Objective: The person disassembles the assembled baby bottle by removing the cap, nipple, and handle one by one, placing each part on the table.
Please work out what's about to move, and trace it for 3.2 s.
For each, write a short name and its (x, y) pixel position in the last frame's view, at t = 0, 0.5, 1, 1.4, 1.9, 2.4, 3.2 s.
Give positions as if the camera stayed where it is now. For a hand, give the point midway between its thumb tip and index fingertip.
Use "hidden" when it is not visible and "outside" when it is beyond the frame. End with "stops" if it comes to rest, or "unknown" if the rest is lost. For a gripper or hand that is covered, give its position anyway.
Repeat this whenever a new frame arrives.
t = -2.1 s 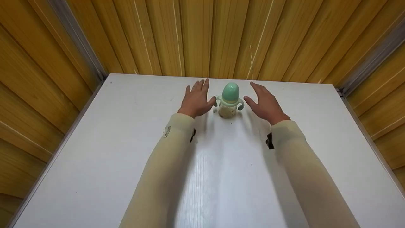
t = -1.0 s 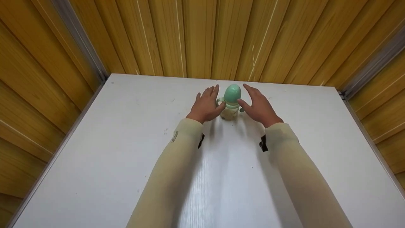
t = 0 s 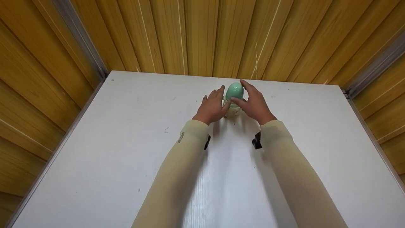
baby bottle with green handles: (233, 110) (233, 110) (232, 110) (231, 110) (229, 113) (229, 116) (229, 122)
green bottle cap: (235, 91) (235, 91) (236, 93) (234, 94) (233, 97) (232, 99) (232, 102)
left hand: (231, 95) (233, 99) (234, 101) (240, 104) (240, 103) (240, 106) (240, 110)
right hand: (239, 91) (236, 91) (237, 93) (236, 94) (234, 97) (234, 99) (233, 102)

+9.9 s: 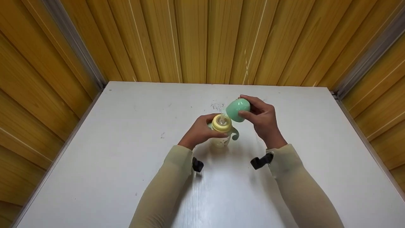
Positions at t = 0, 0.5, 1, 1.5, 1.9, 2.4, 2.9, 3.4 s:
green bottle cap: (238, 110) (239, 110) (241, 111) (243, 115) (244, 117) (247, 120) (249, 124) (251, 126)
right hand: (244, 106) (247, 106) (247, 108) (248, 111) (250, 113) (251, 115) (252, 118) (254, 121)

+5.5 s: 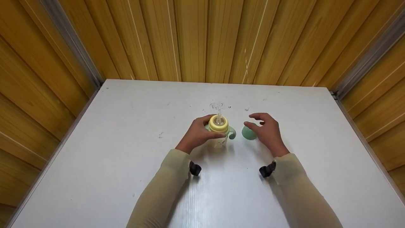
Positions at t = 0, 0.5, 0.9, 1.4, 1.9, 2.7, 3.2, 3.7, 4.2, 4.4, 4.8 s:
nipple with yellow screw ring: (218, 123) (219, 125) (219, 128) (220, 130) (221, 131) (221, 131) (222, 129) (222, 129) stops
left hand: (227, 128) (227, 131) (228, 133) (228, 136) (230, 136) (229, 136) (227, 137) (228, 138) (227, 136) stops
right hand: (250, 121) (235, 124) (231, 128) (227, 131) (225, 133) (224, 132) (226, 131) (226, 130) (225, 129) (224, 127) (221, 127)

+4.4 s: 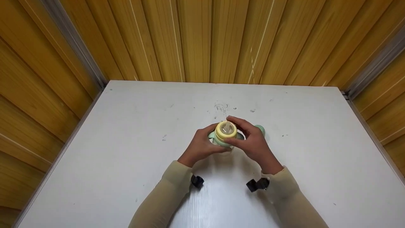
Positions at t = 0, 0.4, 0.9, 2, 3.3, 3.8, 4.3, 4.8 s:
baby bottle with green handles: (223, 144) (222, 143) (223, 145) (224, 148) (225, 154) (225, 156) (225, 156) (223, 143)
nipple with yellow screw ring: (226, 130) (226, 130) (226, 131) (226, 134) (227, 140) (227, 141) (228, 141) (225, 130)
left hand: (232, 138) (232, 137) (233, 139) (233, 145) (233, 153) (232, 155) (233, 155) (232, 139)
right hand: (230, 131) (227, 130) (227, 133) (227, 136) (228, 143) (229, 145) (230, 144) (230, 132)

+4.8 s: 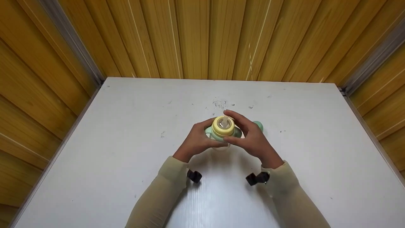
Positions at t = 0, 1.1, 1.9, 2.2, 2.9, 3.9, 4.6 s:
baby bottle with green handles: (221, 139) (223, 138) (223, 139) (223, 140) (222, 142) (222, 146) (222, 148)
left hand: (230, 135) (232, 132) (233, 133) (233, 135) (231, 138) (230, 142) (229, 145)

